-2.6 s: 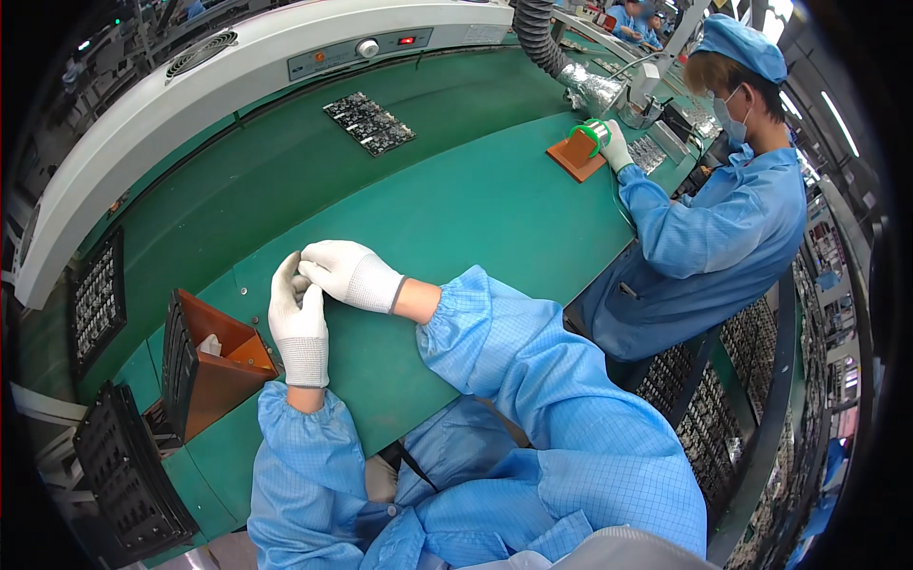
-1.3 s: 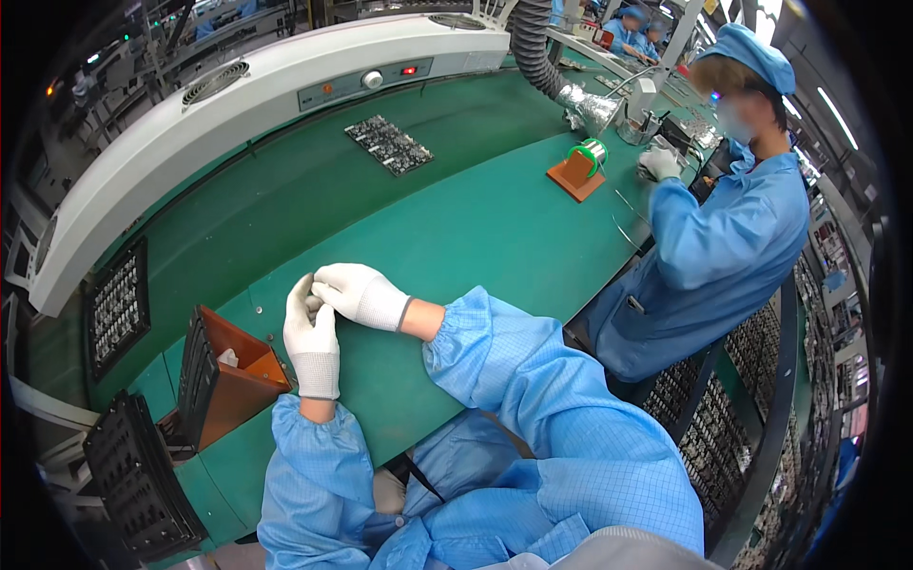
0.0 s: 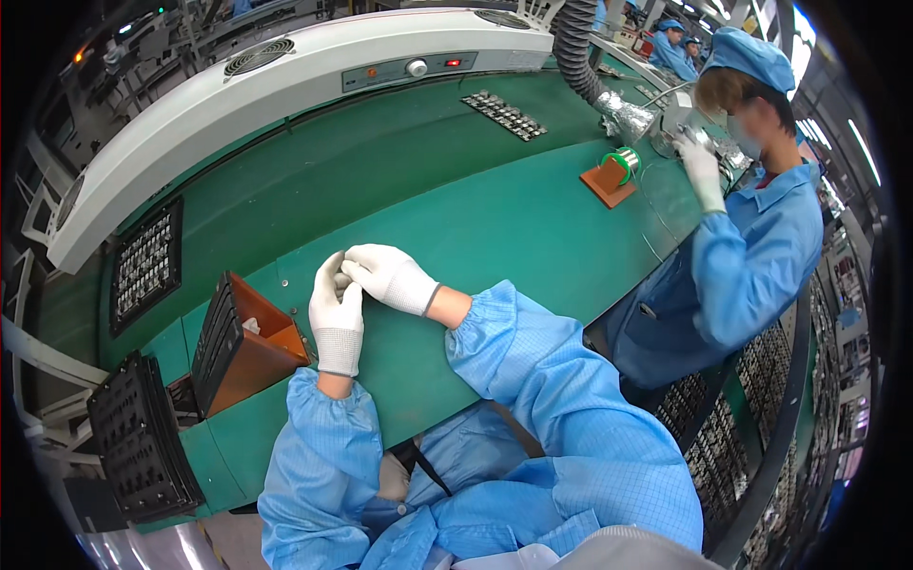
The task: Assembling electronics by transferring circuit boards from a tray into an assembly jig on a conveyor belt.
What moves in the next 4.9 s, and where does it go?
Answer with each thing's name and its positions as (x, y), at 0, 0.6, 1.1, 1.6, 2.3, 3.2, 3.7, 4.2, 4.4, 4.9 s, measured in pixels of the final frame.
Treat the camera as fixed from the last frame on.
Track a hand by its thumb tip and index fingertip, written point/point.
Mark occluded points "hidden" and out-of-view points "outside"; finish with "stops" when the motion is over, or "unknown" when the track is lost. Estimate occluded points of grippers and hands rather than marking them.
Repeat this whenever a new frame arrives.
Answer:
black carrier tray: (146, 265) (146, 265) (146, 265) (146, 265) (146, 265) (81, 277) (185, 232) (142, 266) (139, 290) (113, 444)
black circuit board panel: (144, 265) (144, 265) (144, 265) (144, 265) (144, 265) (80, 274) (184, 230) (139, 263) (134, 285) (110, 441)
left hand: (352, 282)/(341, 253) (349, 280)/(336, 254) (349, 280)/(336, 253) (349, 281)/(335, 254) (350, 283)/(334, 250) (124, 309)/(126, 305) (192, 255)/(182, 250) (144, 276)/(141, 262) (110, 350)/(110, 334) (110, 500)/(107, 491)
right hand: (349, 264)/(351, 269) (345, 265)/(348, 268) (346, 264)/(348, 268) (345, 265)/(347, 268) (346, 267)/(343, 270) (329, 268)/(325, 272) (370, 260)/(367, 262) (346, 260)/(341, 262) (353, 256)/(347, 259) unknown

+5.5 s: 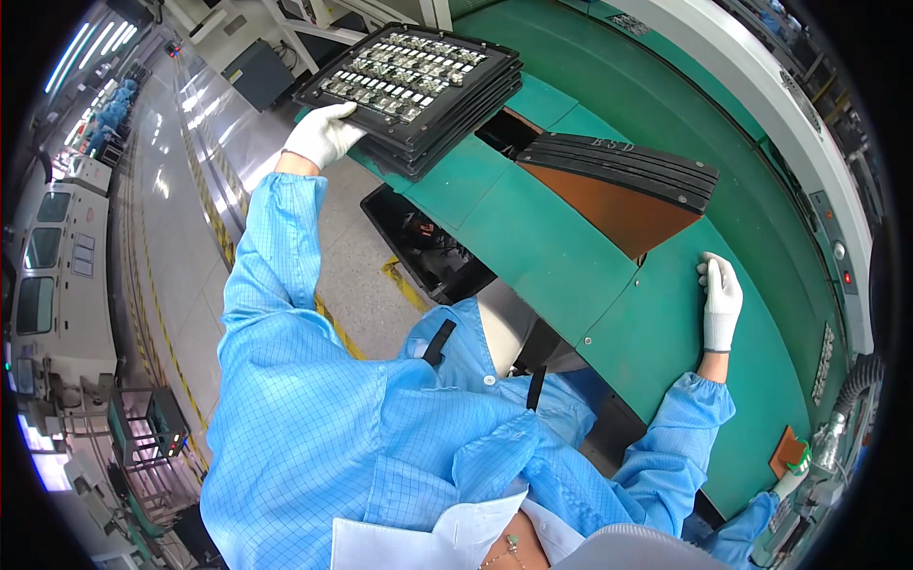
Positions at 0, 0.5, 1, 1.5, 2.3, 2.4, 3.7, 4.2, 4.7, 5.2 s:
left hand: (351, 102)/(363, 97) (350, 96)/(364, 93) (360, 97)/(364, 112) (420, 151)/(399, 114) (360, 112)/(353, 93) (360, 113)/(353, 95) (331, 65)/(324, 56) (360, 51)/(353, 44) (433, 67)/(426, 56) (465, 103)/(450, 86)

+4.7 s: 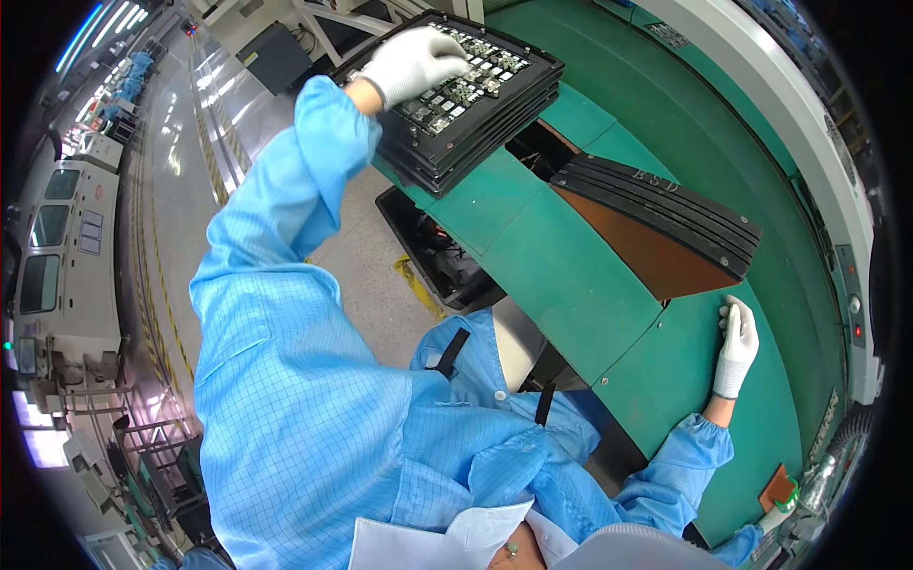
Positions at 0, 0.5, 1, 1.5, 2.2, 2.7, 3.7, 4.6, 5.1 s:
black circuit board panel: (464, 80) (464, 80) (464, 80) (464, 80) (464, 80) (464, 80) (464, 80) (428, 74) (382, 57)
left hand: (462, 68)/(454, 54) (495, 111)/(479, 90) (542, 78)/(507, 53) (481, 20)/(478, 12) (476, 23)/(467, 15) (428, 20)/(427, 12) (423, 67)/(422, 58) (424, 115)/(426, 103) (414, 80)/(414, 60)
right hand: (734, 307)/(728, 296) (733, 305)/(727, 294) (731, 305)/(725, 295) (732, 305)/(725, 295) (733, 307)/(728, 297) (736, 309)/(728, 306) (739, 309)/(731, 303) (738, 305)/(732, 294) (641, 185)/(650, 149)

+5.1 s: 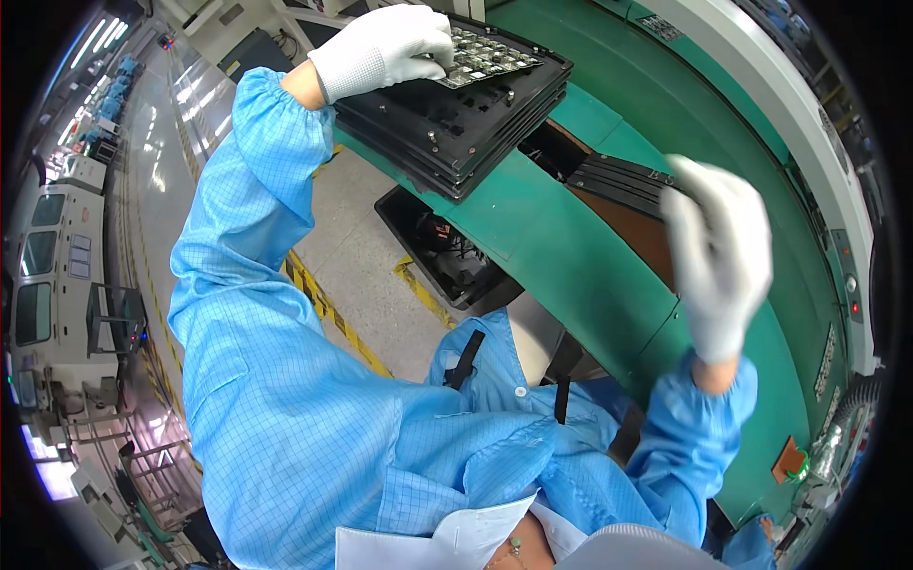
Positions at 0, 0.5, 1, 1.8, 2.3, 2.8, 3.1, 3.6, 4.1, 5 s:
black circuit board panel: (465, 57) (480, 57) (557, 33) (701, 141) (686, 141) (690, 139) (652, 96) (658, 102) (667, 129) (687, 133)
left hand: (446, 80)/(446, 59) (451, 62)/(454, 50) outside (604, 264)/(604, 265) (600, 282)/(601, 278) (607, 287)/(608, 281) (588, 279)/(594, 277) (586, 277)/(591, 275) (592, 281)/(596, 276) (625, 237)/(644, 189)
right hand: (682, 199)/(692, 166) (494, 81)/(492, 61) outside/(653, 16) (821, 105)/(812, 98) (795, 88)/(787, 90) (837, 111)/(808, 77) (773, 82)/(763, 69) (765, 75)/(754, 69) (775, 87)/(768, 82) (796, 141)/(779, 127)

